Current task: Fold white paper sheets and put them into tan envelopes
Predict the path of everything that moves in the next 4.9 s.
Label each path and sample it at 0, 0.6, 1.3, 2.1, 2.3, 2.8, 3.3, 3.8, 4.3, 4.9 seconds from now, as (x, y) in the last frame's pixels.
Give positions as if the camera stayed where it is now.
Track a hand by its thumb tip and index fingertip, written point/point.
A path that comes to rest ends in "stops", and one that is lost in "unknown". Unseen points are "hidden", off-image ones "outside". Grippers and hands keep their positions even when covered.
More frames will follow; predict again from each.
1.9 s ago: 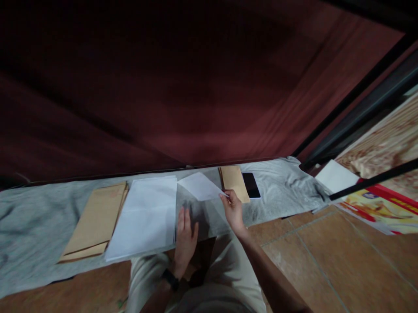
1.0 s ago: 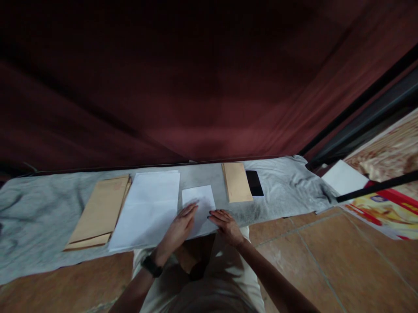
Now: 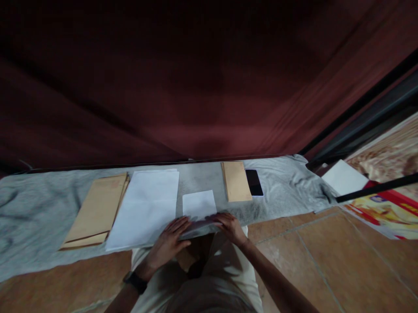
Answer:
folded white paper sheet: (200, 213) (199, 204) stops
left hand: (188, 240)/(192, 223) (184, 212)/(184, 215) (184, 208)/(182, 210) (198, 208)/(198, 198) (202, 208)/(199, 196) (200, 209)/(193, 196) (197, 211)/(197, 197) (202, 218)/(204, 205) (205, 228)/(207, 212) (204, 232)/(203, 211)
right hand: (215, 226)/(211, 222) (213, 203)/(215, 201) (211, 201)/(211, 193) (203, 209)/(204, 196) (205, 209)/(204, 196) (211, 209)/(214, 198) (200, 208)/(199, 197) (206, 207)/(207, 195) (205, 207)/(203, 196) (206, 207)/(207, 194)

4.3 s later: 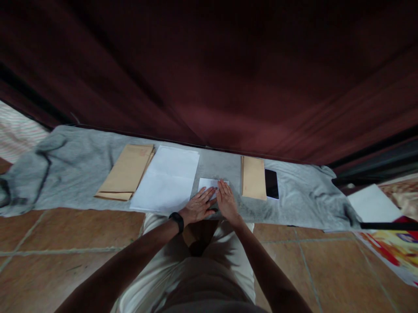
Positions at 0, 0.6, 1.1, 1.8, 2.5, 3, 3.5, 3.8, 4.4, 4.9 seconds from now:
folded white paper sheet: (214, 191) (213, 191) (213, 191) (214, 190) (214, 190) (213, 190) (228, 179) (219, 189) (216, 190) (216, 189)
left hand: (214, 213)/(219, 199) (214, 216)/(216, 197) (211, 202)/(211, 189) (210, 192)/(208, 180) (208, 193)/(205, 181) (204, 189)/(200, 185) (210, 182)/(207, 179) (209, 189)/(205, 179) (210, 188)/(210, 177) (214, 195)/(212, 182)
right hand: (218, 194)/(218, 184) (219, 194)/(222, 182) (222, 195)/(226, 184) (223, 195)/(228, 184) (222, 196)/(227, 185) (223, 196)/(227, 185) (232, 187)/(226, 183) (226, 196)/(216, 197) (217, 195)/(218, 184) (221, 195)/(223, 183)

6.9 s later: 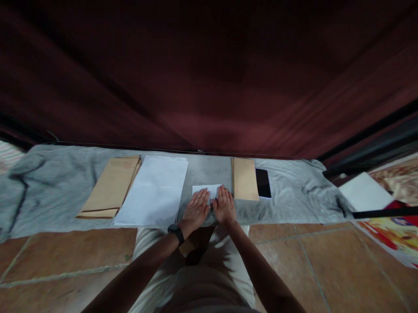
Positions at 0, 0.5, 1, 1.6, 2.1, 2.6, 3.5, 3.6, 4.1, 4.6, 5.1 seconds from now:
folded white paper sheet: (207, 197) (207, 196) (208, 197) (207, 196) (207, 195) (205, 196) (211, 204) (210, 204) (214, 192) (204, 200) (204, 199)
left hand: (207, 207)/(209, 194) (202, 211)/(199, 195) (204, 221)/(204, 204) (206, 208)/(205, 192) (203, 201)/(202, 188) (196, 191)/(195, 181) (202, 200)/(199, 201) (202, 197)/(200, 199) (197, 181)/(195, 183) (193, 193)/(191, 181) (200, 197)/(201, 186)
right hand: (214, 201)/(219, 189) (215, 200)/(220, 189) (205, 215)/(204, 201) (217, 211)/(217, 199) (211, 198)/(213, 187) (213, 197)/(217, 186) (213, 208)/(213, 195) (210, 212)/(212, 197) (224, 195)/(218, 190) (222, 202)/(222, 195) (208, 205)/(207, 194)

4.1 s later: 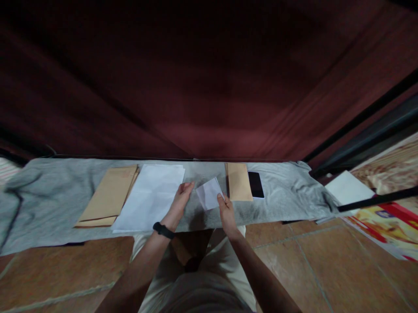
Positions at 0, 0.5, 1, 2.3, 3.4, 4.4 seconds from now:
folded white paper sheet: (210, 194) (201, 203) stops
left hand: (194, 185)/(192, 187) (191, 198)/(188, 187) (197, 201)/(198, 190) (198, 222)/(199, 205) (204, 232)/(203, 212) (201, 207)/(198, 194)
right hand: (219, 195)/(213, 192) (218, 205)/(218, 198) (205, 209)/(204, 198) (212, 208)/(212, 195) (206, 212)/(205, 202) (207, 209)/(211, 197)

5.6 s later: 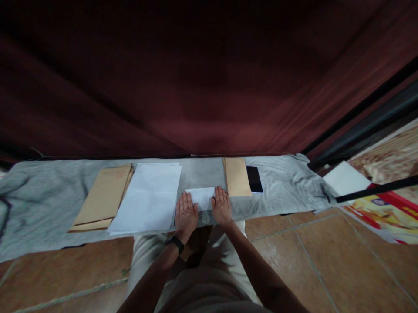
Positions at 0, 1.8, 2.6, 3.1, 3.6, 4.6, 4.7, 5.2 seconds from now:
folded white paper sheet: (201, 199) (204, 199) (204, 189) (203, 188) (197, 192) (196, 199) stops
tan envelope: (103, 196) (103, 196) (103, 196) (103, 196) (103, 196) (58, 198) (55, 199) (171, 197)
left hand: (195, 206)/(189, 193) (195, 197)/(195, 193) (206, 203)/(202, 191) (201, 204)/(195, 191) (177, 200)/(173, 189) unknown
right hand: (214, 199)/(216, 189) (207, 205)/(203, 197) (206, 205)/(203, 194) (208, 205)/(211, 192) (211, 205)/(212, 193) (211, 204)/(212, 192) (211, 204)/(211, 192) (199, 203)/(193, 204)

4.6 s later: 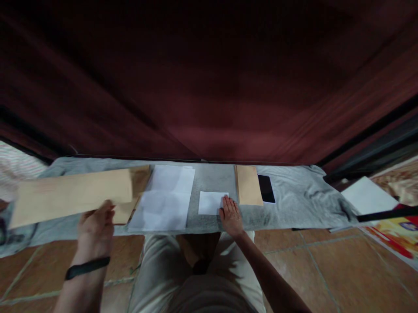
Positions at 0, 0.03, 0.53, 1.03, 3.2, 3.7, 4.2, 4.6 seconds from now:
tan envelope: (93, 191) (92, 191) (187, 199) (199, 203) (217, 255) (218, 241) (222, 240) (223, 240)
right hand: (222, 210)/(223, 198) (222, 209)/(223, 198) (212, 207)/(206, 208) (215, 210)/(212, 212) unknown

